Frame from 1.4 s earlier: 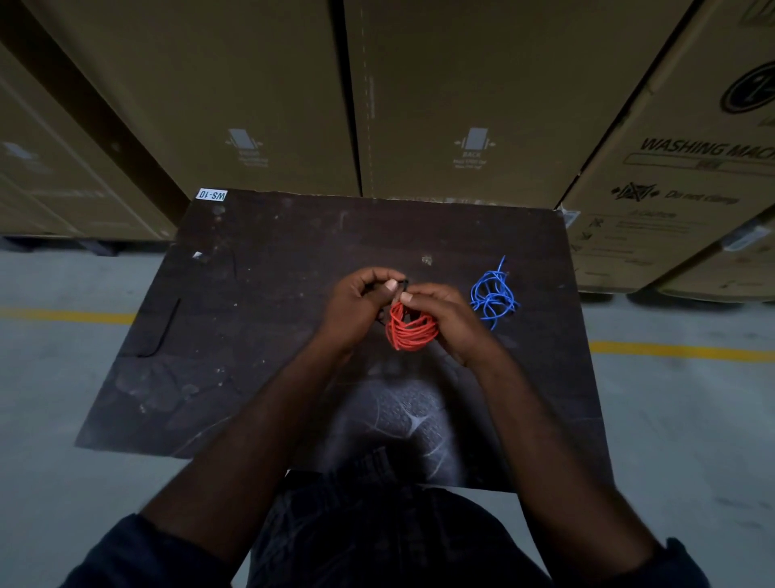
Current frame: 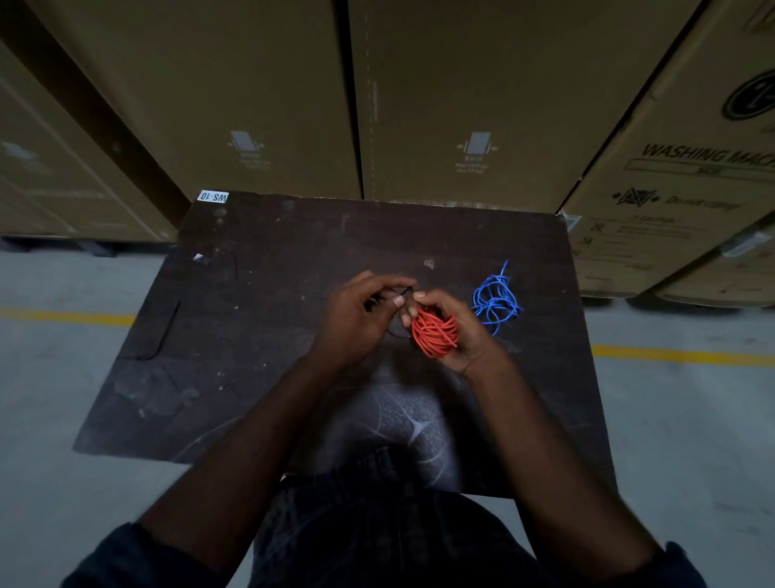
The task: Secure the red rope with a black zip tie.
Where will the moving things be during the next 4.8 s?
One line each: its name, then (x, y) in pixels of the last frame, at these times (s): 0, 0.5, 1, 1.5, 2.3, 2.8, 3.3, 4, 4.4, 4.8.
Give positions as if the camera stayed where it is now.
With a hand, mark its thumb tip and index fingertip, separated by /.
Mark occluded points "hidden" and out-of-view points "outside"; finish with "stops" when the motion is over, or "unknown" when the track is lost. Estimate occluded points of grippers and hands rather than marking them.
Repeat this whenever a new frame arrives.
red rope coil: (434, 332) (436, 330) (435, 339) (422, 335) (420, 307) (412, 326) (426, 314) (424, 311) (412, 317) (429, 289)
black zip tie: (406, 297) (403, 296) (394, 326) (393, 307) (397, 284) (395, 284) (402, 287) (406, 295) (373, 282) (377, 271)
left hand: (398, 298)/(413, 277) (401, 294)/(408, 282) (399, 307)/(409, 295) (369, 268)/(378, 274) (393, 297)/(393, 291) (391, 293)/(389, 287) (398, 299)/(399, 295) (400, 300)/(400, 295) (367, 275)/(366, 278) (351, 257)/(351, 260)
right hand: (415, 295)/(413, 312) (410, 290)/(414, 309) (405, 308)/(408, 325) (399, 304)/(396, 318) (423, 270)/(412, 284) (406, 287)/(398, 287) (421, 268)/(415, 293) (419, 266)/(417, 296) (397, 292)/(399, 296) (418, 258)/(419, 268)

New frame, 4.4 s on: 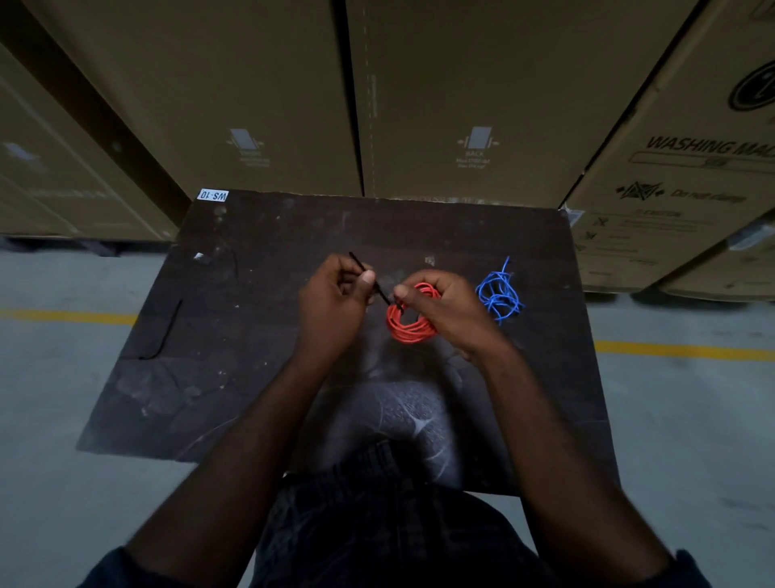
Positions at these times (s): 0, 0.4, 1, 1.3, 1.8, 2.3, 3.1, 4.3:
red rope coil: (412, 315) (428, 287) (428, 283) (415, 295) (405, 309) (397, 303) (403, 295) (383, 315)
black zip tie: (372, 280) (375, 270) (397, 233) (382, 243) (384, 239) (363, 235) (377, 231) (344, 249)
left hand: (366, 273)/(365, 276) (349, 255)/(349, 258) (388, 251)/(397, 249) (394, 266)/(394, 267) (386, 267)/(390, 262) (369, 242)/(370, 241) (390, 248)/(388, 253) (368, 271)/(373, 270)
right hand: (396, 290)/(398, 294) (417, 256)/(418, 265) (428, 244)/(427, 255) (412, 260)/(410, 267) (389, 290)/(388, 283) (386, 263)/(374, 273) (424, 240)/(403, 284) (382, 285)/(372, 293)

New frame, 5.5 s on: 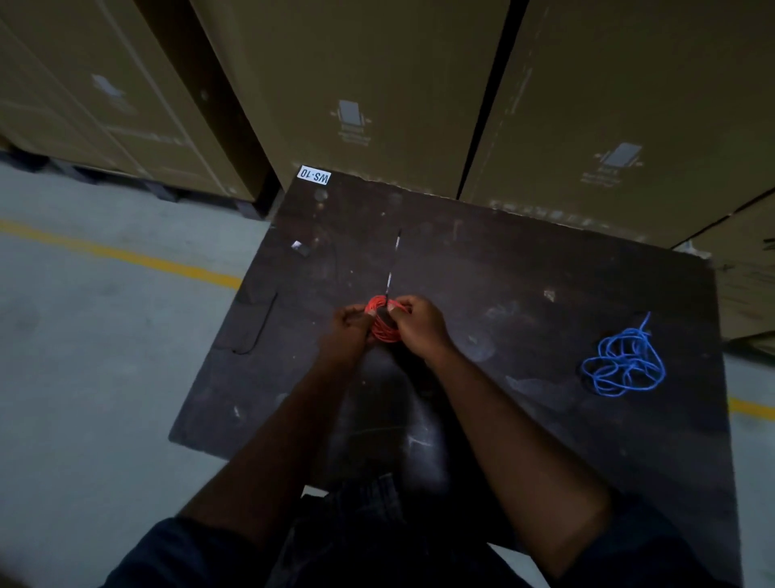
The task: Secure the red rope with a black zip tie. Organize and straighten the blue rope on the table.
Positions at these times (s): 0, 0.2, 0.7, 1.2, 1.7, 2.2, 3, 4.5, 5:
red rope coil: (385, 319) (367, 293) (360, 255) stops
black zip tie: (392, 264) (367, 249) (364, 223) stops
blue rope: (625, 361) (625, 361) (625, 361) (625, 361) (625, 361) (546, 373) (512, 382) (487, 399) (471, 384)
left hand: (377, 312)/(371, 314) (358, 286)/(360, 292) (348, 260)/(350, 255) (380, 323)/(372, 307) (472, 396)/(479, 373) (527, 416)/(535, 378) (492, 404)/(475, 404) (504, 443)/(474, 364) (438, 405)/(416, 363)
right hand: (389, 306)/(391, 307) (381, 291)/(382, 288) (383, 268)/(380, 256) (414, 329)/(407, 318) (579, 373)/(580, 361) (554, 411)/(557, 372) (535, 397)/(542, 386) (515, 432)/(531, 393) (549, 426)/(564, 383)

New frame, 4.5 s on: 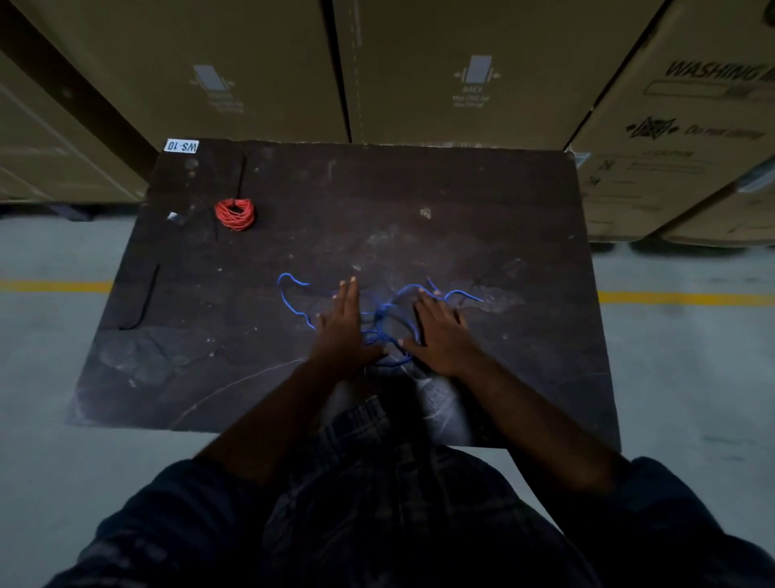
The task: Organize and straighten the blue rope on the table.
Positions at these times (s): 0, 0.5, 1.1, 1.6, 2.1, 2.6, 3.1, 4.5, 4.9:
blue rope: (381, 320) (366, 311) (368, 320) (379, 321) (379, 318) (373, 294) (408, 308) (358, 308) (362, 320)
left hand: (388, 350)/(351, 285) (326, 331)/(303, 300) (354, 318)/(360, 288) (350, 301)/(349, 303) (371, 300)/(371, 308) (315, 290)/(319, 284) (268, 299)/(272, 299) (264, 307)/(277, 315) (299, 298)/(296, 285)
right hand: (400, 339)/(416, 303) (432, 328)/(444, 287) (378, 311)/(379, 296) (402, 316)/(401, 292) (389, 290)/(398, 275) (438, 284)/(431, 277) (489, 292)/(487, 281) (483, 305)/(471, 294) (438, 314)/(447, 292)

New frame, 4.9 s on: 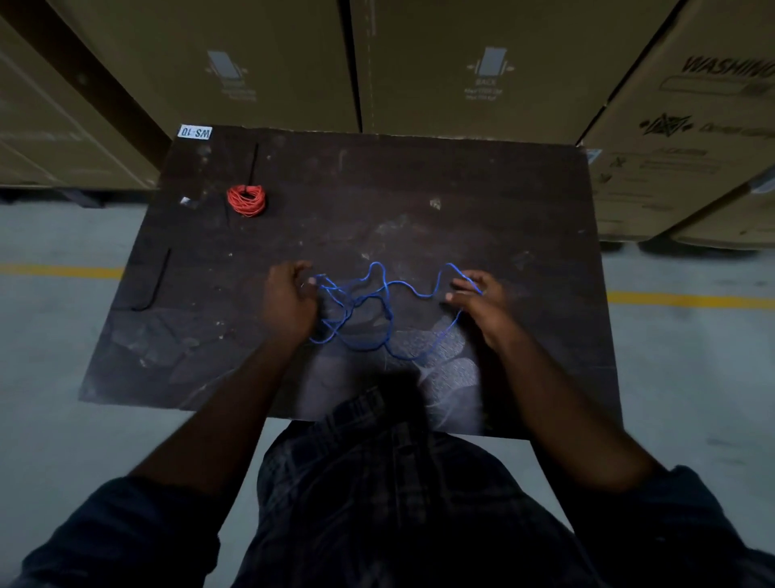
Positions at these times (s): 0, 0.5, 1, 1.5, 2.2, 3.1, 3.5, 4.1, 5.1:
blue rope: (369, 308) (366, 297) (365, 286) (343, 282) (343, 291) (384, 301) (389, 300) (387, 269) (386, 284)
left hand: (308, 282)/(306, 269) (371, 353)/(369, 335) (345, 289)/(352, 304) (256, 262)/(271, 273) (216, 285)/(228, 287) (350, 313)/(347, 313) (369, 307)/(361, 315) (377, 326)/(383, 322) (324, 258)/(332, 254)
right hand: (445, 303)/(456, 282) (432, 290)/(432, 291) (394, 342)/(402, 340) (447, 301)/(446, 310) (516, 288)/(514, 290) (396, 345)/(393, 311) (398, 299)/(402, 309) (456, 245)/(407, 262) (409, 310)/(420, 292)

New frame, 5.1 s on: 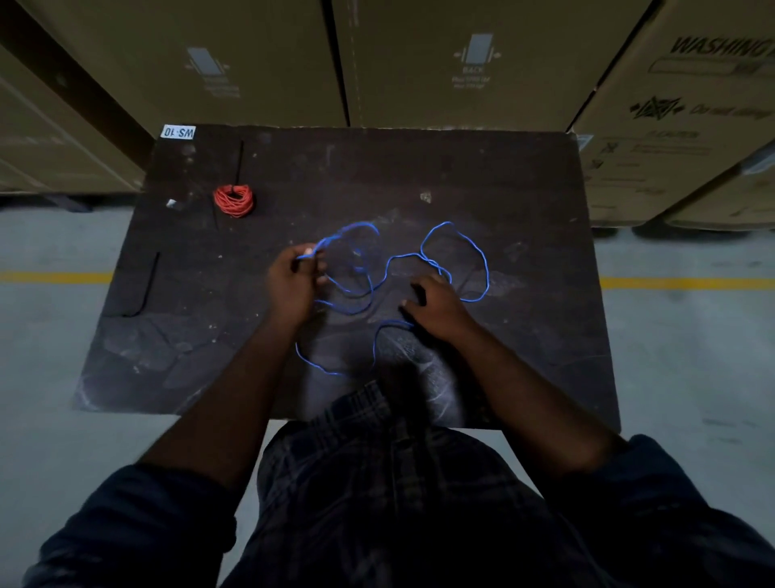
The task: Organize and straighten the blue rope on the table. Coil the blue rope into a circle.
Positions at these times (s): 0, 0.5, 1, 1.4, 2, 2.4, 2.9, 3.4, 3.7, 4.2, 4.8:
blue rope: (378, 281) (364, 271) (351, 272) (360, 272) (358, 266) (385, 274) (393, 274) (362, 278) (359, 283) (415, 275) (370, 312)
left hand: (314, 257)/(322, 253) (329, 228)/(319, 223) (308, 197)/(319, 191) (326, 182)/(324, 191) (332, 180)/(335, 186) (369, 235)/(378, 257) (373, 233)/(371, 239) (360, 197)/(354, 199) (356, 210)/(363, 233) (399, 278)/(398, 288) (347, 207)/(354, 216)
right hand: (402, 306)/(413, 288) (395, 217)/(405, 189) (360, 218)/(363, 241) (362, 205)/(347, 218) (376, 239)/(360, 236) (418, 158)/(411, 138) (393, 200)/(387, 179) (366, 242)/(352, 267) (370, 217)/(368, 234) (457, 169)/(438, 177) (378, 236)/(375, 271)

